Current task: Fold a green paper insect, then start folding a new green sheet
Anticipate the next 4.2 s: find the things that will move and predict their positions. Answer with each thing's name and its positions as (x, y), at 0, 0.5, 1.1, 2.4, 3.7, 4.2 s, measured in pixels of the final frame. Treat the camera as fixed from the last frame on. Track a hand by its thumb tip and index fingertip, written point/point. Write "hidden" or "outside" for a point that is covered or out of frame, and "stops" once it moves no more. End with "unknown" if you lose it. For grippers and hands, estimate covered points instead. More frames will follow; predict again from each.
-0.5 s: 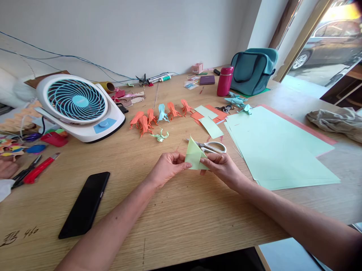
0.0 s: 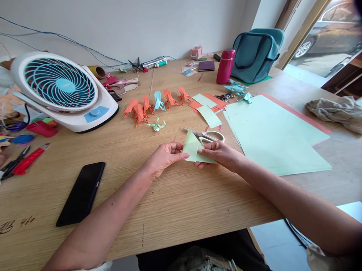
small folded green paper: (195, 149) (194, 149) (193, 148) (190, 151) (193, 155) (192, 157)
left hand: (193, 157)/(189, 153) (193, 161)/(186, 157) (192, 160)/(184, 163) (189, 155)/(179, 160) (194, 157)/(184, 162) (194, 156)/(180, 163)
right hand: (196, 151)/(196, 160) (194, 154)/(197, 162) (195, 152)/(197, 164) (194, 156)/(195, 167) (193, 155)/(211, 161) (194, 158)/(212, 163)

